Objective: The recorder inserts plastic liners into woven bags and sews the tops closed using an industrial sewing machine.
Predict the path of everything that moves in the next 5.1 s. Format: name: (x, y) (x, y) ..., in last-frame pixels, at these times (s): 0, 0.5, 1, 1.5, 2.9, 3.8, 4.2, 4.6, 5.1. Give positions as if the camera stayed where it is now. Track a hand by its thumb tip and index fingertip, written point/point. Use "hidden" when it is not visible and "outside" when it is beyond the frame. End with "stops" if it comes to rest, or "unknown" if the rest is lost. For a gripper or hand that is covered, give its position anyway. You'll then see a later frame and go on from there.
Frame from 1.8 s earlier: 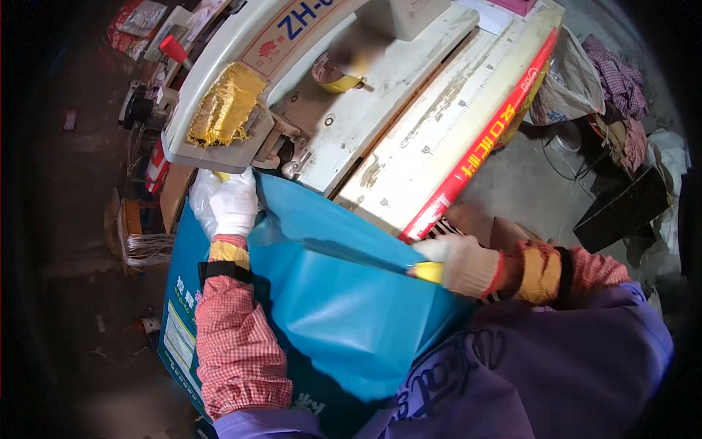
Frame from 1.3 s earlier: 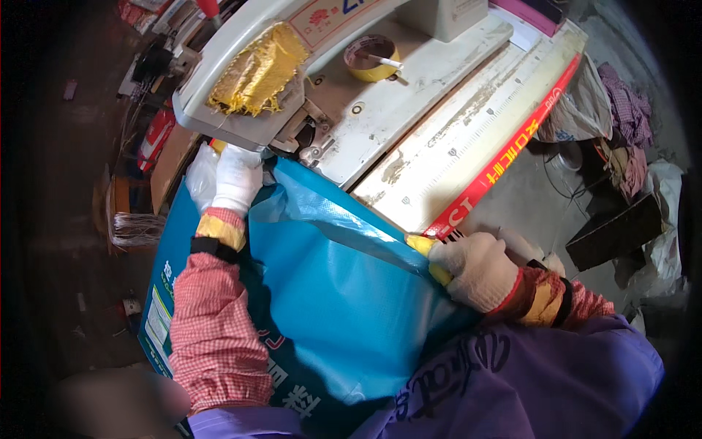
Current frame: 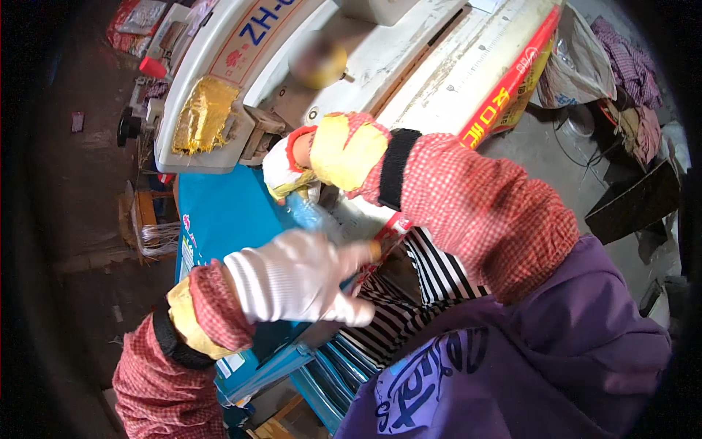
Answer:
teal printed woven bag: (228, 219) (229, 270) (203, 240) (189, 238) (214, 240) (230, 272) (228, 275) (211, 273) (163, 229)
clear plastic liner: (302, 211) (235, 258) (270, 214) (243, 207) (251, 212) (279, 234) (276, 231) (246, 211) (189, 223)
left hand: (360, 301)/(360, 249) (276, 406)/(244, 402) (326, 349)/(307, 344) (297, 318)/(281, 312) (404, 329)/(387, 326) (366, 297)/(362, 292) (392, 339)/(372, 325) (366, 331)/(358, 330) (269, 189)/(269, 189)
right hand: (329, 173)/(322, 155) (314, 195)/(315, 192) (294, 204)/(300, 200) (287, 187)/(295, 201) (265, 256)/(267, 247) (304, 205)/(303, 192) (335, 251)/(337, 236) (316, 211)/(319, 207) (283, 199)/(282, 195)

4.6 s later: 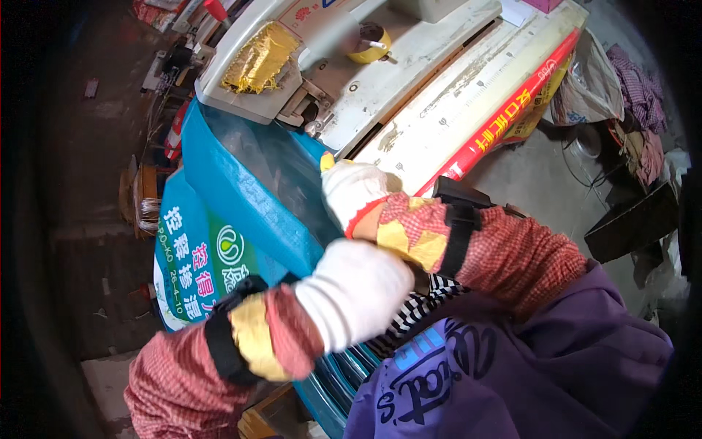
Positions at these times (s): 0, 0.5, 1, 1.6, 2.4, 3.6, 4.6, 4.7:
teal printed woven bag: (225, 225) (174, 182) (161, 202) (211, 239) (216, 298) (289, 322) (266, 331) (267, 332)
clear plastic liner: (274, 165) (207, 174) (161, 183) hidden hidden hidden hidden hidden
left hand: (388, 298)/(380, 296) (291, 158)/(291, 158) (113, 298)/(98, 289) (238, 307)/(232, 294) (227, 247)/(228, 247) (347, 409)/(321, 405) (293, 396)/(295, 381) (289, 396)/(291, 382)
right hand: (340, 180)/(343, 178) (309, 164)/(306, 163) (272, 189)/(271, 181) (325, 208)/(308, 199) (325, 257)/(316, 247) (386, 319)/(365, 308) (318, 208)/(303, 184) (320, 211)/(305, 184)

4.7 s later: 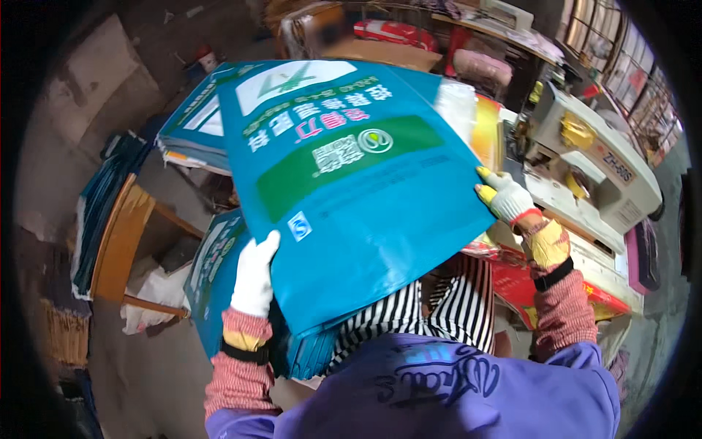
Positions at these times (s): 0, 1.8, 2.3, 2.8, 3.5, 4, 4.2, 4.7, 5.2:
teal printed woven bag: (340, 181) (250, 281) hidden hidden hidden hidden hidden hidden hidden
teal printed woven bag: (197, 123) (197, 123) (197, 123) (197, 123) (197, 123) (313, 114) (320, 119) (334, 116) (303, 168)
clear plastic liner: (455, 110) (455, 110) (455, 110) (456, 134) (437, 95) (393, 126) (367, 90) (405, 164) (377, 166)
left hand: (272, 237)/(282, 232) (227, 305)/(208, 312) (412, 159)/(405, 144) (414, 126)/(409, 135) (396, 85)/(389, 91) (343, 76)/(337, 78) (265, 15)/(260, 20) (428, 126)/(453, 111) (406, 59)/(423, 54)
right hand: (472, 189)/(477, 169) (338, 236)/(341, 230) (426, 233)/(411, 230) (411, 152)/(423, 160) (446, 132)/(446, 134) (325, 183)/(318, 177) (410, 93)/(399, 97) (394, 83)/(392, 85) (355, 112)/(346, 120)

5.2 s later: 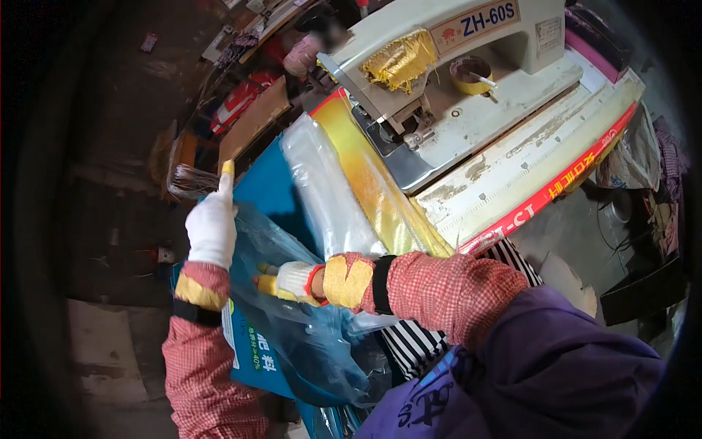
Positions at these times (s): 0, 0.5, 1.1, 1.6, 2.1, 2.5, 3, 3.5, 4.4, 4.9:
teal printed woven bag: (285, 318) (303, 289) (318, 285) (293, 305) (397, 289) (399, 290) (342, 236) (300, 179) (275, 154) (284, 157)
clear plastic liner: (307, 313) (328, 233) (367, 239) (314, 242) (433, 209) (425, 209) (345, 144) (392, 182) (381, 159) (400, 154)
left hand: (228, 206)/(232, 179) (230, 61)/(230, 60) (246, 66)/(246, 65) (192, 85)/(194, 85) (351, 137)/(355, 120) (358, 160)/(360, 158) (294, 75)/(296, 67) (469, 275)/(462, 239) (391, 260)/(368, 245) (432, 281)/(420, 273)
right hand: (256, 283)/(263, 277) (384, 340)/(393, 337) (423, 232)/(414, 190) (351, 259)/(346, 241) (499, 273)/(490, 266) (498, 276)/(501, 265) (397, 171)/(405, 173) (414, 166)/(406, 162) (378, 207)/(380, 196) (414, 180)/(406, 183)

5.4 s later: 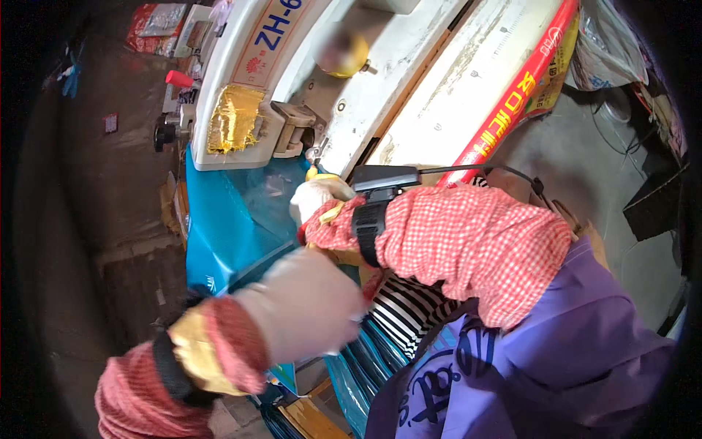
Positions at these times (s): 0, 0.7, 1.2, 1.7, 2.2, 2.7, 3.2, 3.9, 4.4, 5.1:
teal printed woven bag: (236, 230) (241, 261) (271, 164) (239, 234) (213, 236) (188, 268) (148, 298) (302, 287) (301, 318) (308, 320)
clear plastic liner: (269, 200) (273, 234) (296, 155) (285, 186) (250, 172) hidden hidden (349, 230) (363, 307) hidden
left hand: (351, 339)/(316, 331) (325, 380)/(320, 373) (285, 269)/(277, 248) (363, 253)/(354, 253) (287, 214)/(284, 216) (230, 319)/(197, 308) (148, 337)/(125, 328) (275, 364)/(274, 359) (263, 253)/(266, 250) (279, 205)/(292, 213)
right hand: (320, 239)/(312, 228) (347, 205)/(334, 205) (355, 175)/(358, 174) (327, 183)/(335, 178) (316, 206)/(300, 181) (241, 259)/(238, 249) (228, 134)/(220, 101) (334, 351)/(319, 346) (323, 275)/(321, 263) (370, 299)/(358, 287)

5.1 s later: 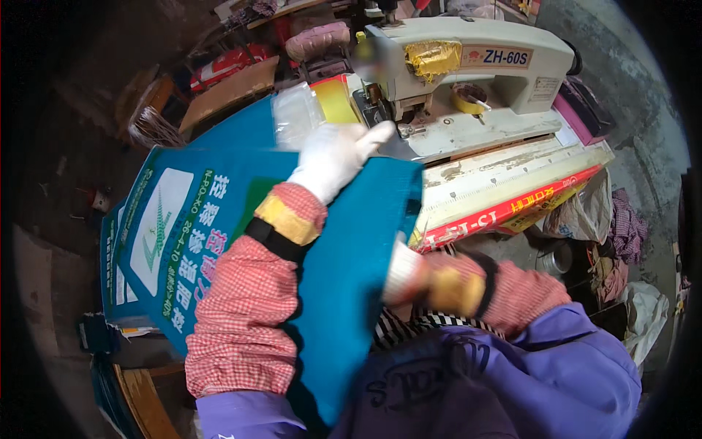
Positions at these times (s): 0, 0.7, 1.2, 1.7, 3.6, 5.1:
teal printed woven bag: (285, 269) (270, 279) (268, 281) (168, 400) hidden hidden
teal printed woven bag: (236, 132) (236, 132) (236, 132) (236, 132) (236, 132) (178, 203)
clear plastic liner: (296, 115) (296, 115) (296, 115) (296, 115) (296, 115) (225, 167)
left hand: (391, 131)/(360, 152) (235, 399)/(224, 388) (270, 382)/(272, 365) outside (284, 206)/(275, 207) (166, 175)/(170, 180)
right hand: (370, 279)/(363, 262) (416, 198)/(388, 187) (388, 219)/(374, 191) (189, 234)/(179, 232) (319, 213)/(318, 221) (320, 184)/(326, 179)

